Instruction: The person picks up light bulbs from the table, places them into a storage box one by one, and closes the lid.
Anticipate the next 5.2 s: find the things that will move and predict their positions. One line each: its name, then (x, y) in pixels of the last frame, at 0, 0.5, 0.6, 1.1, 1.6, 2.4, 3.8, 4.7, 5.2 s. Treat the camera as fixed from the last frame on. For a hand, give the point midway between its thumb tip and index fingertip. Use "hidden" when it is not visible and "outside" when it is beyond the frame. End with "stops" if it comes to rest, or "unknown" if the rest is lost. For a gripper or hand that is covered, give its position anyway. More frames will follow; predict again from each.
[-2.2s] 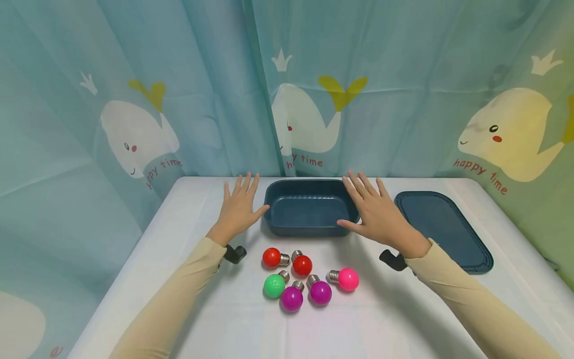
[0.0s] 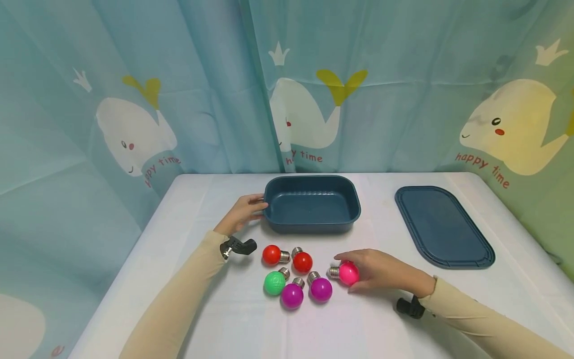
pink light bulb: (346, 273) (347, 266) (348, 262) (349, 234) (335, 202) (308, 181) (287, 195) stops
right hand: (343, 277) (347, 270) (347, 265) (349, 238) (335, 206) (308, 183) (287, 196) (284, 198) (289, 191)

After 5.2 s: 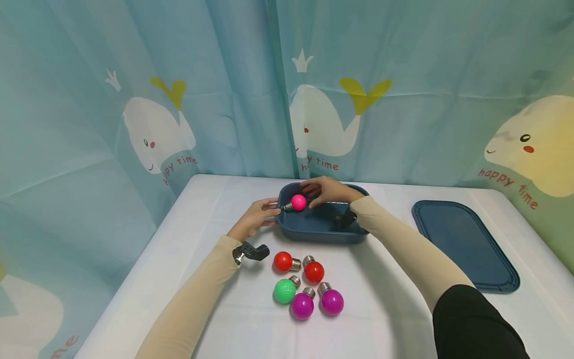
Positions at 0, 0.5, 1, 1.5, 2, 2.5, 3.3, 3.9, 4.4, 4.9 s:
purple light bulb: (331, 300) (331, 300) (331, 300) (331, 300) (331, 300) (331, 300) (336, 298) (338, 297) (341, 289) (345, 278)
right hand: (304, 197) (317, 194) (332, 222) (338, 268) (334, 302) (329, 311) (334, 302) (340, 293) (346, 286) (351, 276)

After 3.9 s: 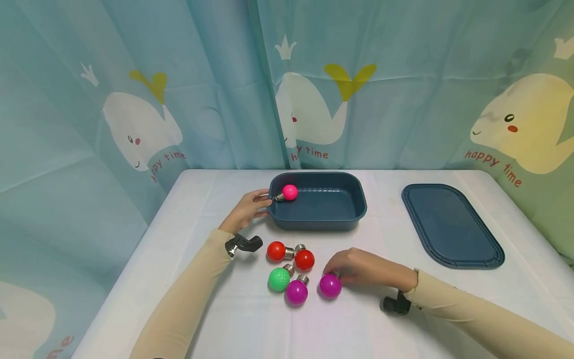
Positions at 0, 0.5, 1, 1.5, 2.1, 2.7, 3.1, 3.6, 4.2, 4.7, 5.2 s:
purple light bulb: (330, 284) (333, 277) (336, 266) (344, 240) (340, 208) (325, 189) (316, 186) (310, 187) (309, 190) stops
right hand: (332, 280) (337, 272) (343, 263) (351, 239) (347, 204) (331, 186) (321, 183) (315, 183) (315, 186) (314, 188) (313, 191)

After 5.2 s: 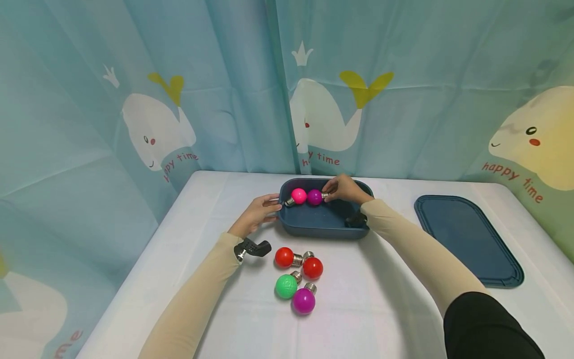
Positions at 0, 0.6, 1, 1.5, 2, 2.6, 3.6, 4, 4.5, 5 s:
right hand: (324, 197) (324, 199) (328, 197) (337, 191) (341, 198) (333, 230) (311, 263) (311, 266) (314, 266) (319, 266)

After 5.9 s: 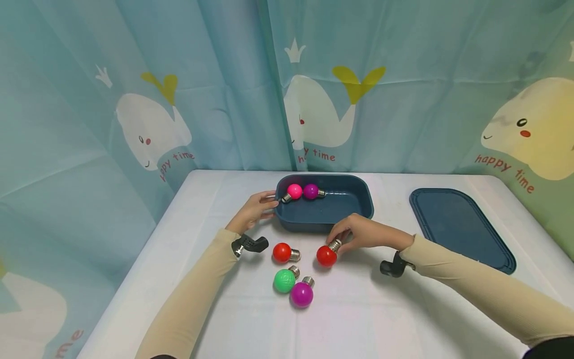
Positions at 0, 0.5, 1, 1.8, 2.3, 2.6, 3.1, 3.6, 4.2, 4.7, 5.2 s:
red light bulb: (328, 254) (337, 233) (328, 206) (300, 199) (292, 204) (290, 206) stops
right hand: (332, 251) (342, 229) (333, 202) (304, 194) (296, 199) (295, 202) (294, 203) (296, 209) (298, 208) (303, 200) (313, 192)

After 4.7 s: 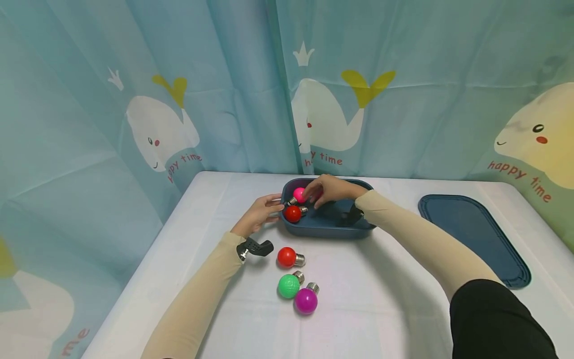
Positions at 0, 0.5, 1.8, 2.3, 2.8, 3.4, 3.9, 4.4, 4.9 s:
purple light bulb: (307, 300) (307, 300) (307, 300) (307, 300) (307, 300) (307, 300) (308, 298) (307, 297) (311, 290)
right hand: (309, 203) (320, 196) (332, 260) (322, 282) (315, 291) (312, 293) (311, 294) (312, 292) (317, 285)

